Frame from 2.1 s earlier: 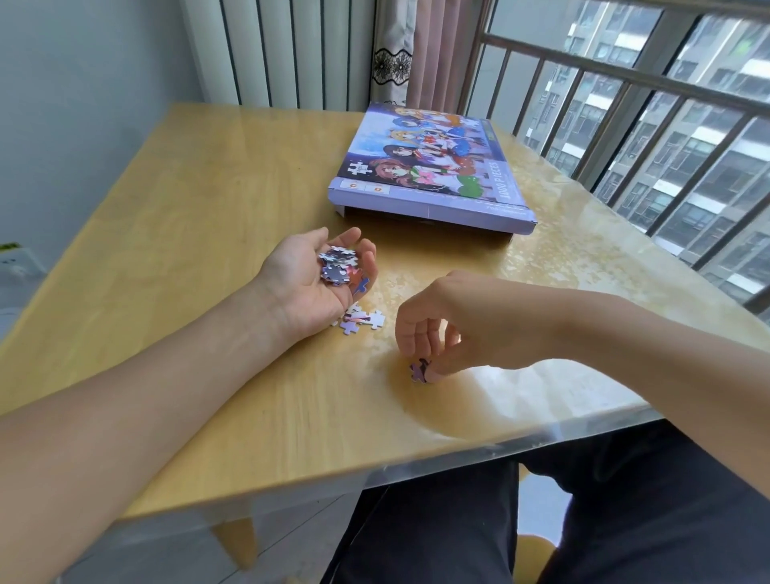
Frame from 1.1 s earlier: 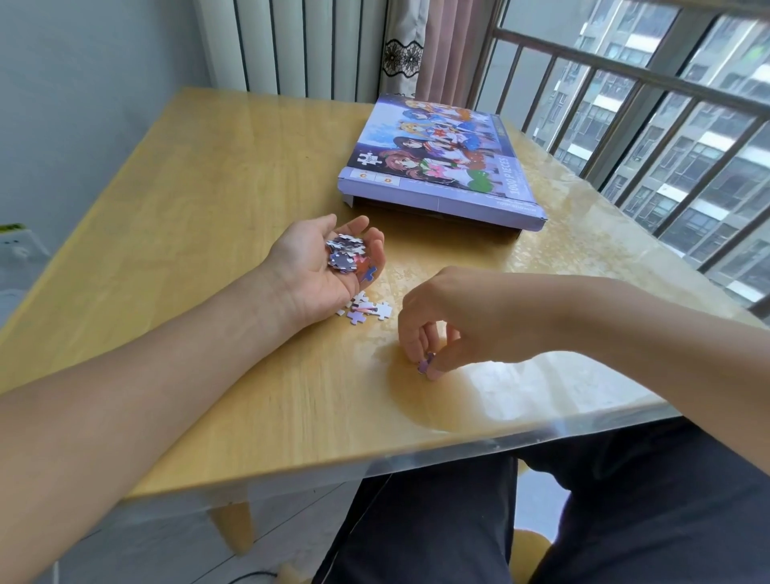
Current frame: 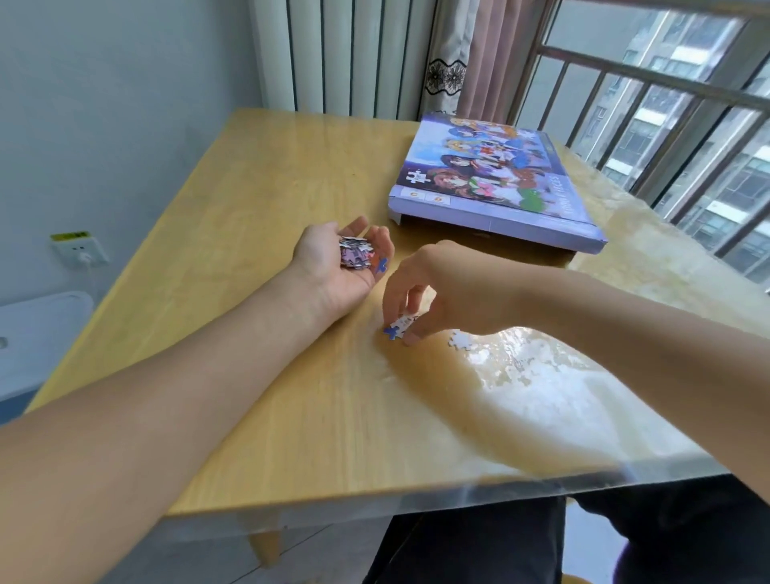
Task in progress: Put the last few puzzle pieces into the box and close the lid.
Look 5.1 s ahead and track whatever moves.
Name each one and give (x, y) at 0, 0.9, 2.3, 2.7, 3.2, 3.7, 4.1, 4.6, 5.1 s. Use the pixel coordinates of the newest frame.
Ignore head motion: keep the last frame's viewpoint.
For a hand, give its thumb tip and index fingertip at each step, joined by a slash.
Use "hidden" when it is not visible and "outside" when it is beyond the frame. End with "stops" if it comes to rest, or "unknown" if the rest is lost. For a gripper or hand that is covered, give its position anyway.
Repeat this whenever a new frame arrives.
handful of puzzle pieces: (356, 253) (360, 253) (376, 261) stops
blue and white puzzle piece: (398, 326) (414, 302) hidden hidden hidden hidden hidden hidden hidden
white patterned puzzle piece: (435, 319) (435, 319) (435, 319) (435, 319) (429, 306) (429, 303) hidden hidden hidden
left hand: (341, 224)/(373, 219) (346, 223)/(379, 221) (369, 236)/(400, 230) (368, 233)/(399, 229) (363, 234)/(394, 229) stops
right hand: (401, 341)/(386, 320) (421, 323)/(415, 303) (461, 353)/(460, 340) (413, 229)/(417, 216) (421, 318)/(419, 300) (428, 309)/(423, 292) (411, 267)/(416, 248) (422, 344)/(420, 328) (424, 343)/(420, 322)

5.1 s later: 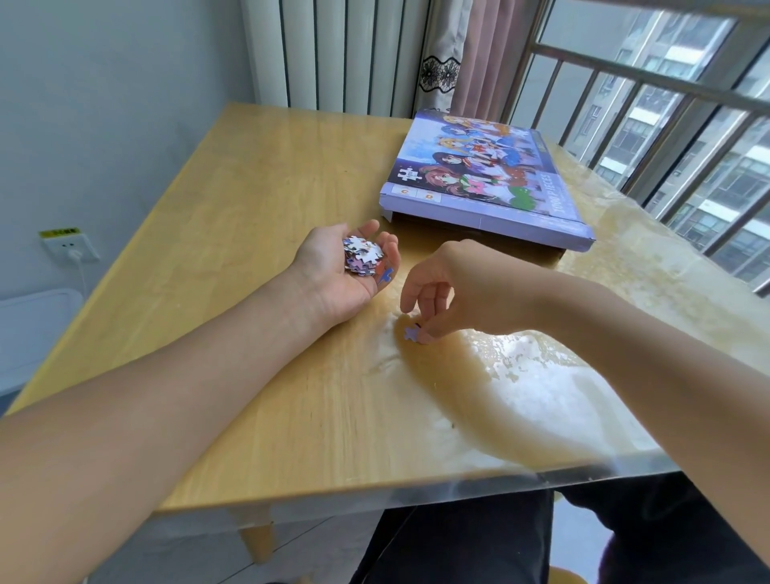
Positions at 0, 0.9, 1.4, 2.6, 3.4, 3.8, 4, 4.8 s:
purple puzzle box: (482, 175) (482, 175) (482, 175) (563, 49) outside outside outside (609, 5)
lilac puzzle piece: (413, 332) (405, 289) hidden hidden hidden hidden hidden hidden
left hand: (352, 227)/(384, 224) (353, 228)/(387, 226) (354, 230)/(383, 224) (485, 29)/(441, 53) outside outside outside outside
right hand: (414, 340)/(409, 319) (412, 299)/(420, 284) (513, 262)/(501, 202) (648, 28)/(643, 35) outside outside outside outside

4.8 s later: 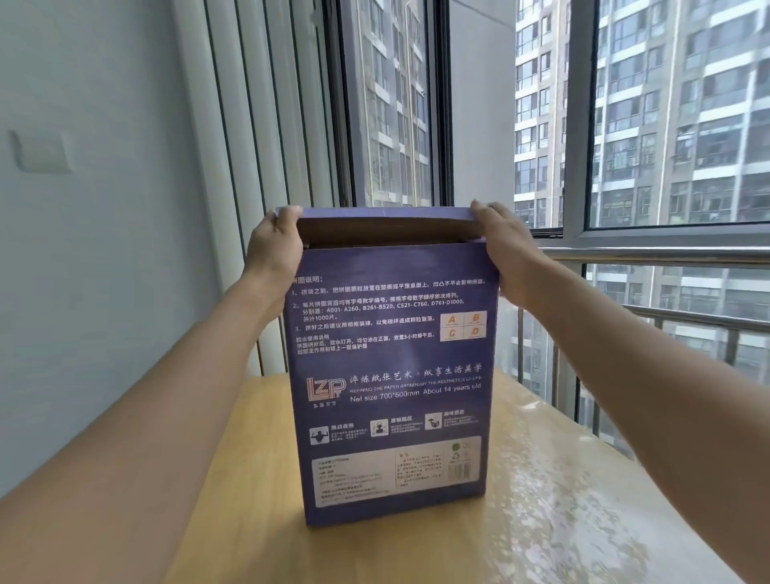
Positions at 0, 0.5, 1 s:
purple puzzle box: (392, 367) (395, 384) (398, 389)
left hand: (295, 207)/(305, 221) (296, 235)/(303, 234) (295, 240)/(302, 250)
right hand: (476, 200)/(465, 216) (468, 222)/(455, 231) (471, 229)/(461, 240)

